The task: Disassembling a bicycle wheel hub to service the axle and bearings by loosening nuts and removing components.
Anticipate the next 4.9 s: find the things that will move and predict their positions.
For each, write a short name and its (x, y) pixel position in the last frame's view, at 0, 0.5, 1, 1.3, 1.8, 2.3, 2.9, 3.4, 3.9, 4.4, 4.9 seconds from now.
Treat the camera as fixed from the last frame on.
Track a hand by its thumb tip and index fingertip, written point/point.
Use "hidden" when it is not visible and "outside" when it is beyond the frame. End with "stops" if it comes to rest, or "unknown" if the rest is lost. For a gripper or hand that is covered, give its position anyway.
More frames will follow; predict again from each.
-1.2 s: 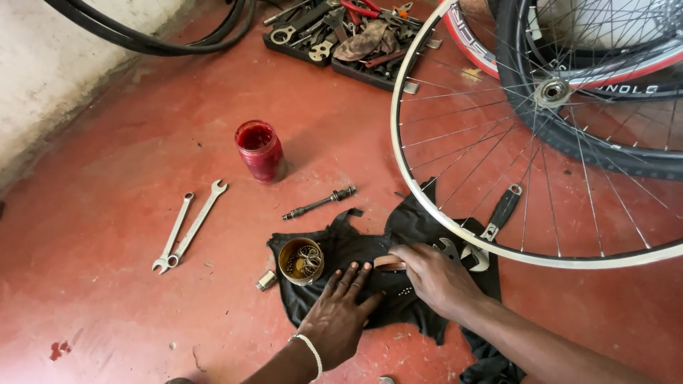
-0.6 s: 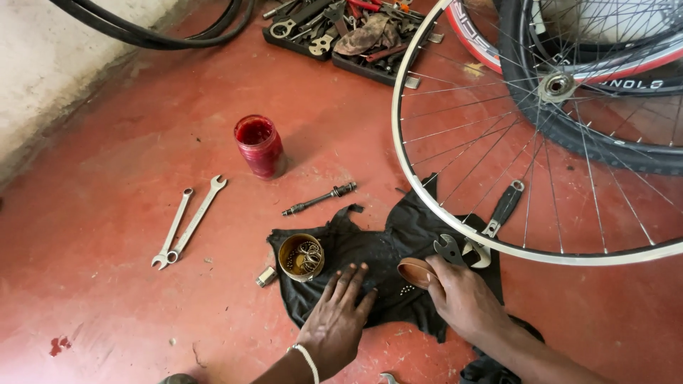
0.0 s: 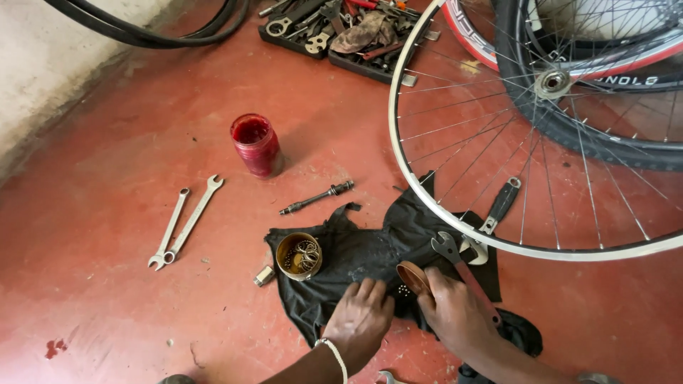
round brown lid: (412, 277) (410, 280) (417, 281) (418, 276) (387, 254) (294, 249) (294, 240) (297, 257) (296, 248) (306, 253) (295, 245)
loose steel ball bearings: (403, 289) (403, 289) (405, 288) (401, 284) (371, 262) hidden hidden hidden hidden hidden hidden
left hand: (381, 315)/(380, 310) (387, 317)/(393, 307) (393, 306)/(393, 298) (384, 311)/(383, 303) (307, 329)/(312, 310) (292, 319)/(281, 328) (278, 290)/(263, 263) (266, 276)/(261, 253) (292, 253)/(283, 250) (303, 259)/(292, 251) (286, 212)/(291, 248)
right hand: (428, 296)/(429, 287) (423, 296)/(419, 285) (426, 289)/(422, 288) (427, 284)/(419, 288) (395, 260)/(388, 264) (314, 252)/(299, 234) (316, 249)/(312, 242) (328, 278)/(298, 232) (292, 269)/(301, 221) (296, 289)/(310, 228) (317, 232)/(303, 252)

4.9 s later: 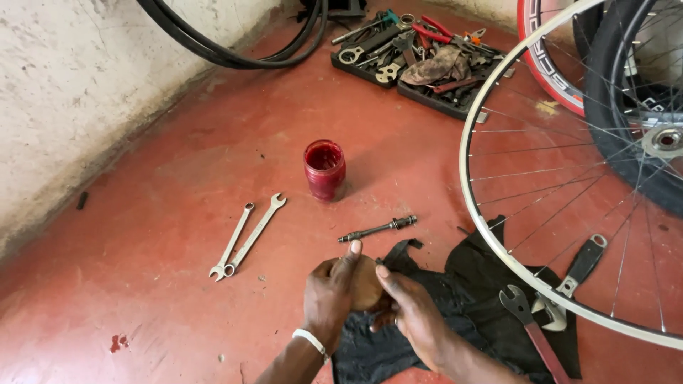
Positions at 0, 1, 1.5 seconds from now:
round brown lid: (361, 282) (357, 285) (371, 306)
left hand: (356, 247)/(356, 283) (339, 256)/(359, 268) (346, 266)/(366, 278)
right hand: (385, 271)/(367, 289) (351, 327)/(354, 254) (381, 264)/(394, 341)

